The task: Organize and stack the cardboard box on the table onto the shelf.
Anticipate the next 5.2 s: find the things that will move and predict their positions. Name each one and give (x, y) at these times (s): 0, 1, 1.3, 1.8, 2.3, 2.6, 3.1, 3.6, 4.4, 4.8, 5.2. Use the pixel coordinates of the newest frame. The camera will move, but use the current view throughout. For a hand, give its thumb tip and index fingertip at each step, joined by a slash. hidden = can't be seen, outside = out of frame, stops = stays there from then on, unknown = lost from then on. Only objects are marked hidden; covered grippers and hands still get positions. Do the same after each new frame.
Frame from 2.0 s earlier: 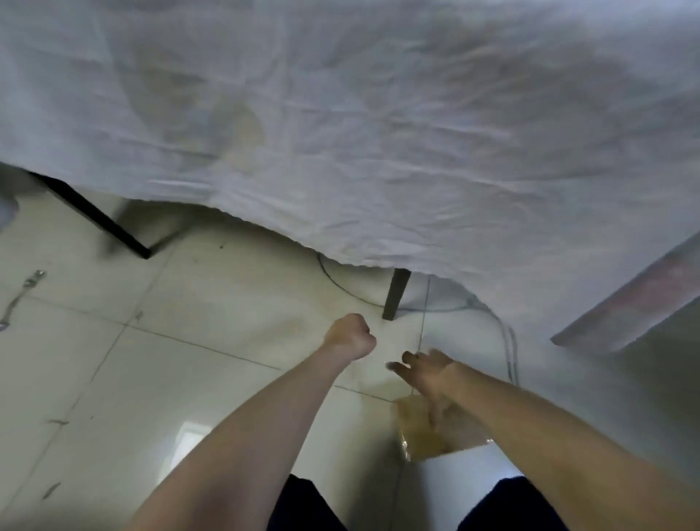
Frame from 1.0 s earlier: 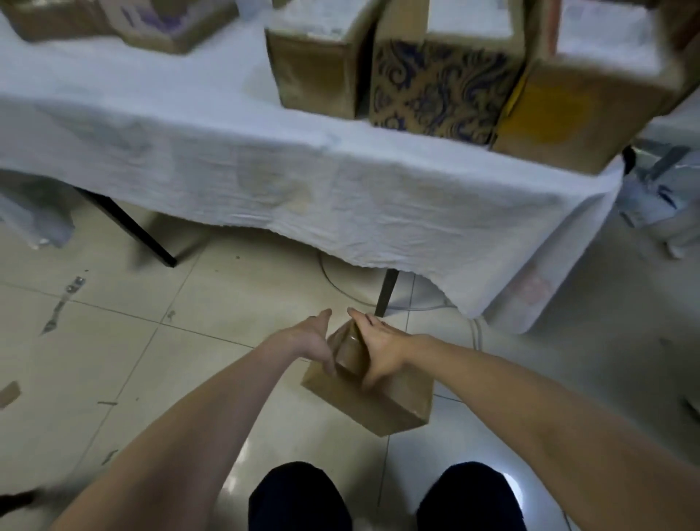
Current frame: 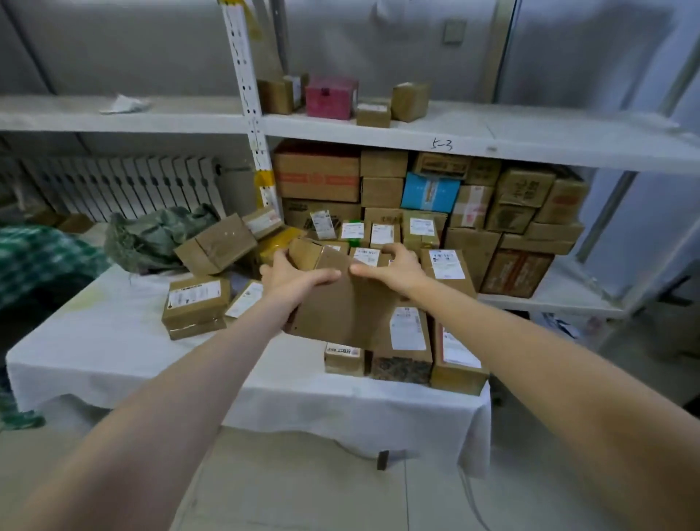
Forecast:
long brown box with clear tape and blue-marked label: (341, 296) (386, 154) (398, 176) (423, 199) (440, 183) (466, 192) (457, 222) (437, 232) (438, 223) stops
left hand: (345, 267)/(286, 251) (392, 145)/(376, 159) (363, 153)/(386, 167) (405, 150)/(409, 176) (427, 175)/(440, 183) (446, 181)/(454, 191) (436, 234)/(424, 221) (416, 229)/(406, 220) (412, 238)/(415, 229) (370, 235)/(371, 233) (287, 226)/(291, 221)
right hand: (349, 266)/(383, 247) (383, 189)/(413, 140) (401, 158)/(408, 138) (442, 186)/(432, 192) (466, 170)/(457, 179) (485, 181)/(472, 193) (471, 208)/(463, 219) (449, 221)/(443, 230) (440, 232)/(436, 231) (391, 228)/(383, 230) (316, 241)/(311, 241)

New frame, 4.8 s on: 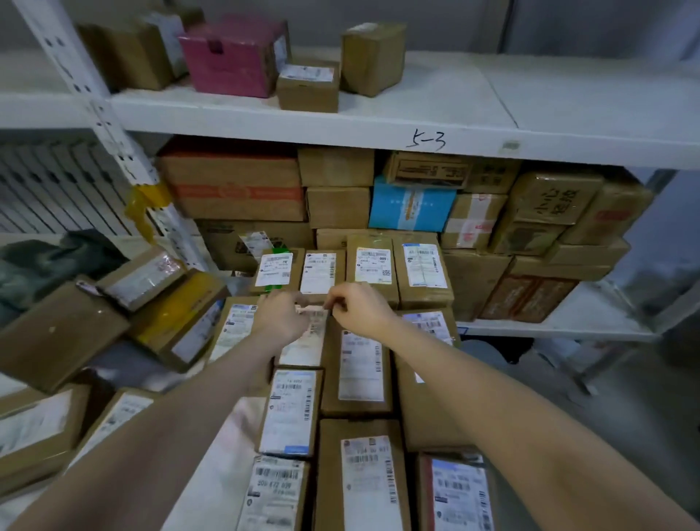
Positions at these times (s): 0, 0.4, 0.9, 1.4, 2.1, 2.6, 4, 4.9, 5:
small box with yellow tape: (180, 317) (180, 317) (162, 327) (163, 299) (179, 245) (168, 268) (196, 251) (220, 273) (220, 273)
small box with red-printed white tape: (142, 278) (142, 278) (137, 259) (115, 265) (94, 261) (95, 261) (95, 261) (95, 261) (114, 255)
left hand: (305, 316)/(308, 306) (151, 321)/(165, 304) (139, 297)/(122, 243) (110, 294)/(95, 278) (132, 264)/(143, 252) (148, 261)/(160, 255) (193, 245)/(201, 254) (157, 259)/(126, 233) (148, 280)/(107, 248)
right hand: (337, 307)/(325, 309) (212, 333)/(207, 330) (184, 326)/(151, 294) (176, 300)/(134, 278) (173, 240)/(203, 235) (180, 260)/(222, 218) (245, 272)/(249, 263) (221, 296)/(225, 284) (214, 294)/(218, 280)

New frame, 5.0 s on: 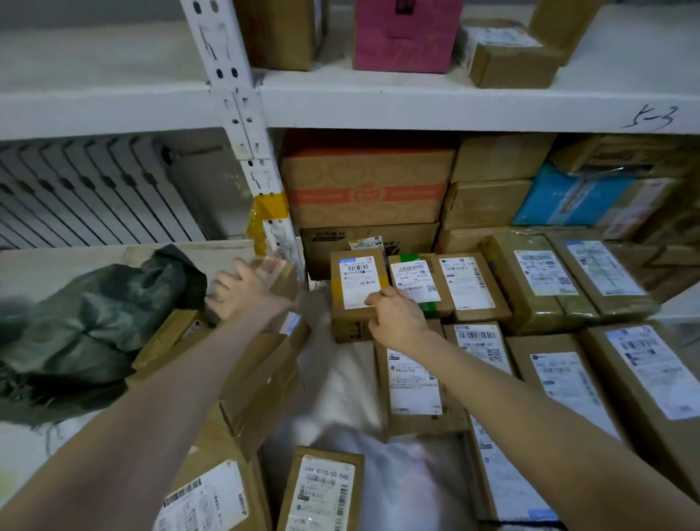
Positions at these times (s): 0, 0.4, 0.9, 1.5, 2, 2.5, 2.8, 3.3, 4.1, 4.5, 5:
small box with red-printed white tape: (266, 282) (290, 277) (309, 319) (353, 387) (400, 451) (436, 454) (448, 514) (447, 495) (442, 492) stops
flat box with red-cornered label: (322, 493) (322, 493) (322, 493) (322, 493) (322, 493) (322, 493) (322, 493) (322, 493) outside outside outside
left hand: (291, 305)/(236, 270) (306, 277)/(266, 273) (280, 300)/(326, 333) (326, 352)/(354, 365) (379, 436)/(381, 420) (434, 480)/(403, 424) (436, 512)/(439, 494) (430, 486)/(419, 470) outside/(314, 485) outside outside
right hand: (373, 317)/(365, 297) (349, 309)/(341, 299) (335, 303)/(321, 295) (362, 362)/(373, 340) (439, 415)/(429, 379) (448, 437)/(434, 422) (477, 418)/(473, 403) outside/(430, 495) (403, 519)/(409, 475) outside outside

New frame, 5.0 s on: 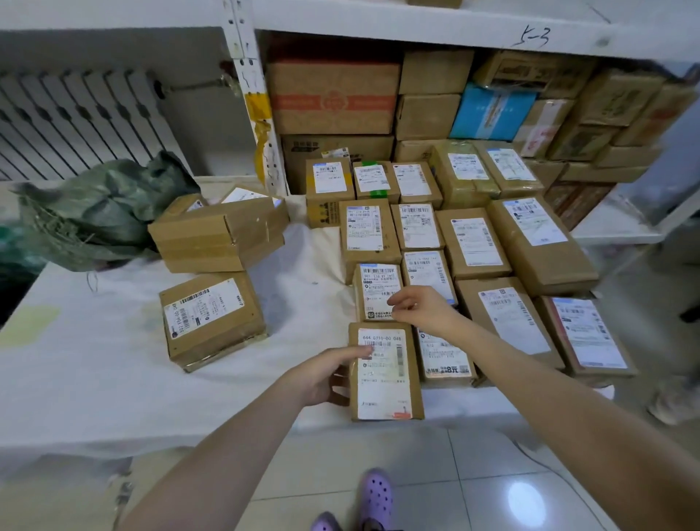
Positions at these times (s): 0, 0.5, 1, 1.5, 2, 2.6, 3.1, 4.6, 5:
flat box with red-cornered label: (385, 372) (385, 376) (405, 367) stops
large brown box with orange-marked label: (217, 233) (217, 233) (217, 233) (229, 239) (238, 235) (258, 162) (269, 157) (286, 213) (311, 189)
brown box with blue-cornered 113 label: (252, 199) (252, 199) (252, 199) (252, 199) (252, 199) (252, 199) (252, 199) (252, 199) (259, 219)
left hand: (376, 353)/(373, 367) (378, 367)/(368, 358) (329, 305)/(324, 302) (188, 195)/(180, 244) (147, 203)/(141, 223) (226, 153)/(262, 187) (250, 161)/(272, 174) (265, 194)/(275, 216) (245, 224)/(253, 180)
right hand: (393, 315)/(386, 305) (381, 307)/(369, 304) (349, 290)/(343, 291) (266, 195)/(290, 224) (265, 192)/(278, 212) (272, 205)/(290, 136) (328, 173)/(298, 194) (306, 191)/(310, 203) (336, 174)/(331, 183)

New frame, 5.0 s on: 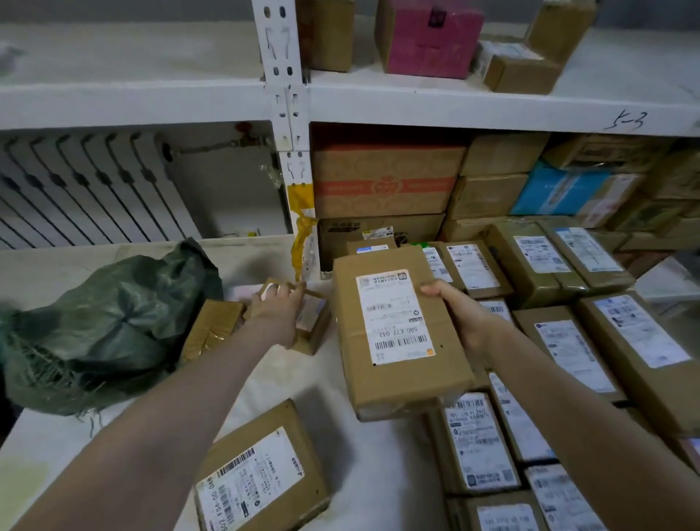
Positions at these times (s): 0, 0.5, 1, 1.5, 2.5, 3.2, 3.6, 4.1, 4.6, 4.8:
large brown box with orange-marked label: (399, 328) (409, 298) (382, 362) (377, 369) (394, 420) stops
brown box with blue-cornered 113 label: (297, 315) (303, 313) (279, 321) (276, 334) (357, 350) (400, 510) (404, 473) (408, 478) stops
left hand: (291, 339)/(297, 281) (337, 311)/(302, 271) (312, 285)/(250, 285) (315, 302)/(253, 301) (344, 354)/(341, 351) (378, 530)/(375, 516) (392, 471)/(390, 477) (350, 479)/(311, 395) (311, 523)/(287, 396) (305, 504)/(278, 388)
right hand: (417, 294)/(407, 300) (435, 273)/(421, 279) (386, 323)/(388, 314) (382, 335)/(373, 310) (389, 375)/(374, 345) (406, 499)/(406, 461) (423, 476)/(427, 438) (394, 440)/(384, 439) (374, 458)/(358, 456) (363, 435)/(349, 434)

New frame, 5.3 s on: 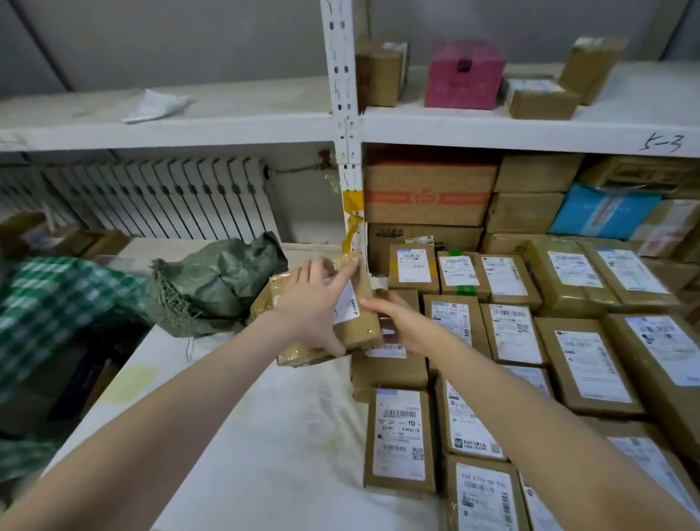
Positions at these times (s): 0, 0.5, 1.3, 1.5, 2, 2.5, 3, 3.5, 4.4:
square brown box with white label: (326, 310) (370, 237) (309, 245) (316, 246) (319, 250) (327, 250) (347, 255) stops
small box wrapped in glossy tape: (262, 301) (262, 301) (262, 301) (262, 301) (262, 301) (262, 301) (262, 301) (262, 301) (338, 303)
left hand: (348, 349)/(354, 254) (362, 244)/(349, 253) (307, 239)/(304, 251) (314, 245)/(301, 253) (321, 257)/(311, 255) (328, 248)/(329, 257) (342, 255)/(347, 267) (324, 276)/(313, 262) (314, 306)/(327, 295)
right hand: (353, 301)/(367, 294) (375, 268)/(381, 260) (364, 295)/(370, 282) (365, 297)/(370, 285) (367, 298)/(372, 284) (369, 296)/(377, 283) (368, 297)/(378, 288) (368, 293)/(374, 289) (335, 300)/(355, 297)

